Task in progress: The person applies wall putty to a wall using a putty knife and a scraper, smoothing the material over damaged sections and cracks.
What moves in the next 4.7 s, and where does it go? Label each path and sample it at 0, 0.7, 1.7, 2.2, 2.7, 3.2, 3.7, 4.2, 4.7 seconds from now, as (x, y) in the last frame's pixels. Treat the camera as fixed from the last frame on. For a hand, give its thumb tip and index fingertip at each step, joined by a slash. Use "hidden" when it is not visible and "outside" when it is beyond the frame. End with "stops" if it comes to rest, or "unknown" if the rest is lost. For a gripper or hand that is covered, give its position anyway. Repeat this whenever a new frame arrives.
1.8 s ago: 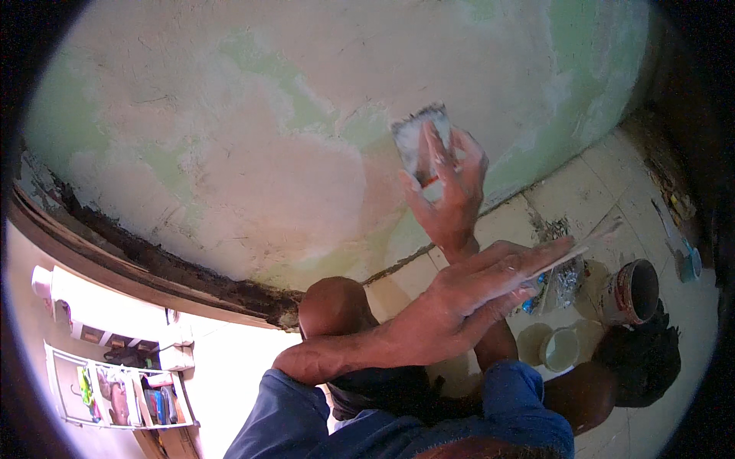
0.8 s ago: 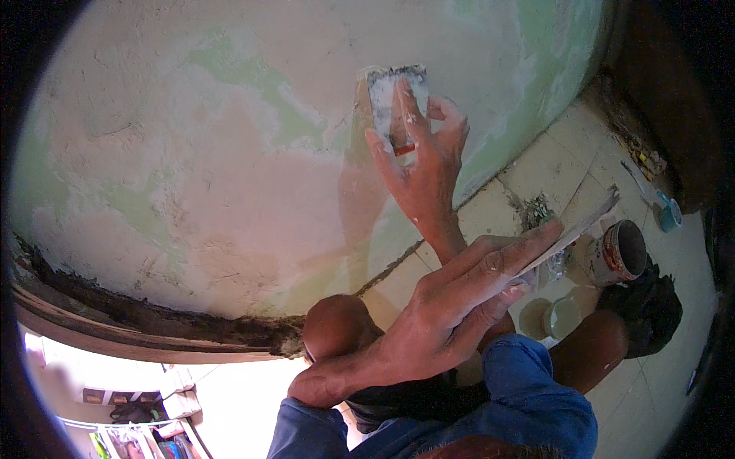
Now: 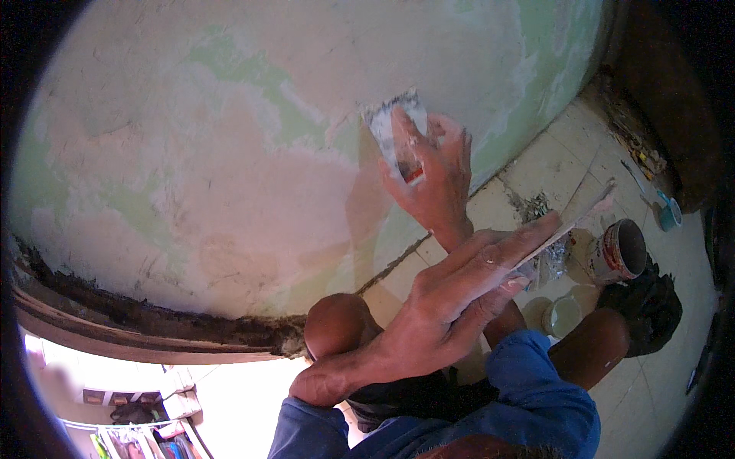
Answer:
rectangular metal scraper with red grip: (400, 135) (434, 96) (427, 92) (445, 92) (429, 97) (396, 132) (415, 124) (545, 138) (521, 148)
putty knife with teal handle: (551, 241) (561, 235) (554, 229) (563, 235) (551, 241) (566, 235) (568, 234) (457, 168) (463, 161)
left hand: (508, 287)/(534, 228) (516, 287)/(541, 226) (512, 283)/(538, 222) (519, 286)/(544, 227) (519, 283)/(541, 228) (521, 283)/(547, 226) (521, 281)/(548, 216) (446, 203)/(452, 172) (449, 216)/(450, 170)
right hand: (393, 159)/(402, 108) (404, 122)/(438, 79) (407, 124)/(431, 74) (414, 117)/(447, 79) (401, 128)/(430, 79) (383, 167)/(396, 117) (387, 157)/(412, 111) (528, 170)/(544, 129) (517, 178)/(515, 131)

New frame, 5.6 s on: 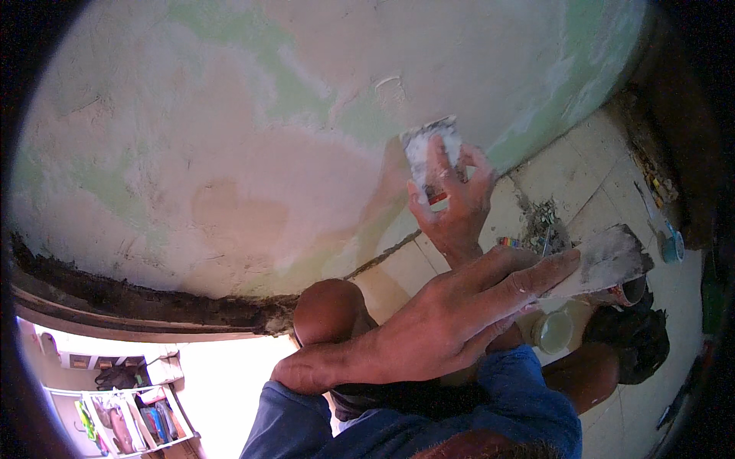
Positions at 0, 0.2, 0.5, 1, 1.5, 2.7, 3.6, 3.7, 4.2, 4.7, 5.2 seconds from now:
rectangular metal scraper with red grip: (434, 158) (430, 119) (404, 173) (421, 170) (441, 152) (452, 120) (430, 153) (417, 150) (416, 156) (387, 175) (487, 203)
putty knife with teal handle: (580, 271) (590, 279) (583, 278) (585, 286) (590, 291) (587, 299) (583, 331) (582, 332) (587, 334) (583, 333) (519, 267)
left hand: (517, 313)/(570, 251) (528, 318)/(584, 258) (519, 320)/(577, 261) (523, 323)/(579, 263) (526, 324)/(581, 268) (519, 336)/(583, 274) (527, 354)/(580, 315) (529, 358)/(577, 317) (533, 356)/(586, 315) (528, 354)/(580, 309) (495, 287)/(496, 277)
right hand: (416, 184)/(433, 136) (402, 152)/(439, 96) (387, 194)/(407, 141) (405, 190)/(423, 141) (416, 178)/(447, 133) (452, 156)/(449, 113) (401, 179)/(436, 145) (391, 177)/(426, 143) (387, 173)/(428, 142) (371, 200)/(409, 161) (497, 229)/(480, 212)

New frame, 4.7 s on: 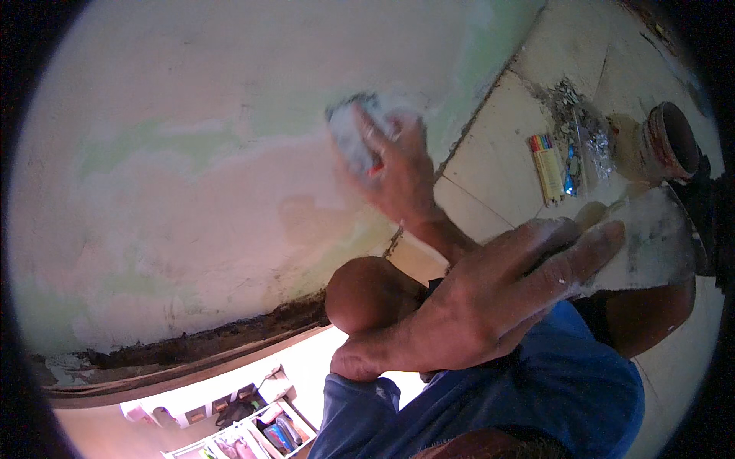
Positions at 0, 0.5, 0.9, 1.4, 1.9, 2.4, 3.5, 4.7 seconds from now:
rectangular metal scraper with red grip: (358, 134) (493, 109) (502, 121) (518, 86) (438, 144) outside hidden (69, 83)
putty knife with teal handle: (620, 250) (530, 172) (437, 160) (431, 159) (347, 164) (398, 192) (433, 267) (428, 254)
left hand: (556, 287)/(601, 217) (504, 208)/(508, 192) (431, 152)/(445, 152) (419, 159)/(428, 150) (334, 205)/(348, 152) (386, 225)/(394, 187) (405, 295)/(437, 264) (400, 277)/(427, 246)
right hand: (357, 164)/(369, 110) (515, 132)/(492, 122) (532, 149)/(501, 117) (530, 106)/(509, 82) (448, 101)/(405, 118) outside unknown

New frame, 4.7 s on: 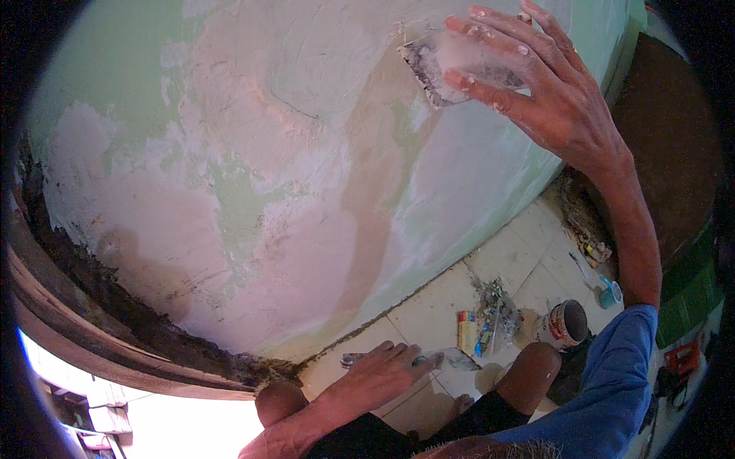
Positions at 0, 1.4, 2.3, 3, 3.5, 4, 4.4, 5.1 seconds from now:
rectangular metal scraper with red grip: (462, 65) (515, 59) (459, 60) (476, 115) (484, 126) (480, 117) (467, 73) (543, 283)
putty knife with teal handle: (439, 360) (435, 359) (434, 360) (432, 359) (431, 360) (430, 358) (425, 356) (453, 335)
left hand: (407, 375)/(438, 356) (398, 375)/(433, 354) (403, 373)/(433, 353) (402, 373)/(429, 354) (396, 375)/(428, 355) (397, 372)/(425, 352) (394, 370)/(424, 352) (451, 334)/(449, 332)
right hand: (511, 88)/(467, 63) (523, 94)/(514, 50) (460, 107)/(461, 50) (468, 144)/(476, 94) (474, 154)/(484, 105) (476, 149)/(485, 99) (475, 115)/(481, 56) (544, 303)/(534, 292)

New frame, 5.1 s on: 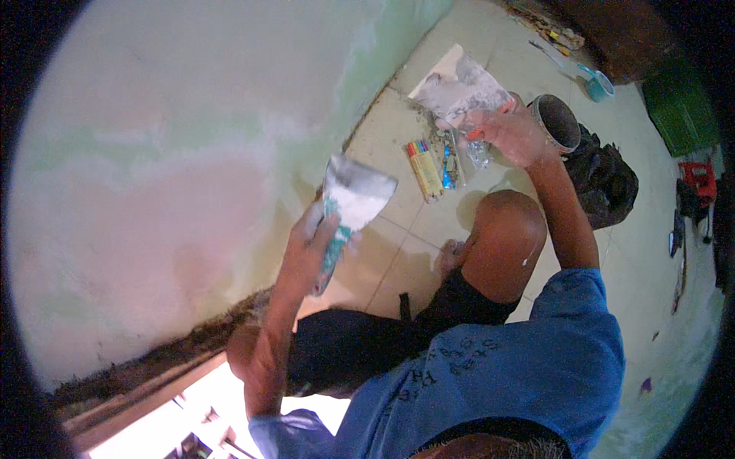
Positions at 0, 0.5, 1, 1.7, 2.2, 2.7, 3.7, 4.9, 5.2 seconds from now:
rectangular metal scraper with red grip: (462, 92) (445, 112) (418, 126) (229, 58) hidden hidden hidden hidden hidden
putty knife with teal handle: (347, 215) (383, 179) (352, 146) (315, 188) (317, 192) (326, 196) (311, 203) stops
left hand: (338, 217)/(344, 210) (371, 180)/(379, 177) (340, 189)/(341, 143) (311, 205)/(321, 192) (313, 217)/(325, 204) (320, 224)/(329, 201) (306, 234)/(316, 212) stops
right hand: (474, 120)/(455, 108) (464, 118)/(445, 99) (435, 131)/(416, 136) (251, 32)/(230, 24) unknown

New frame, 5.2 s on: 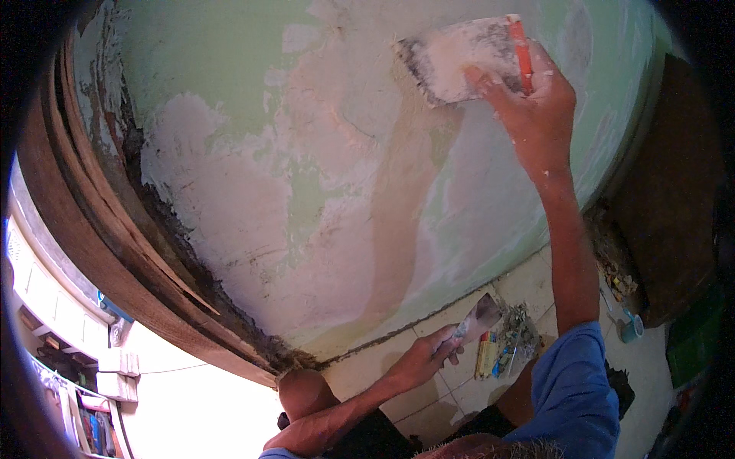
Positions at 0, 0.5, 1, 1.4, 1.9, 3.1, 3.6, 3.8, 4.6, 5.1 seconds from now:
rectangular metal scraper with red grip: (465, 60) (441, 54) (468, 33) (425, 30) (458, 26) (476, 34) (486, 29) (480, 32) (453, 78) (476, 9)
right hand: (474, 68)/(496, 56) (459, 60)/(467, 40) (484, 32)/(494, 11) (441, 34)/(460, 12) (478, 27)/(490, 7) (493, 40)/(501, 19) (493, 33)/(510, 12) (487, 36)/(502, 12) (469, 81)/(483, 52) (486, 5)/outside

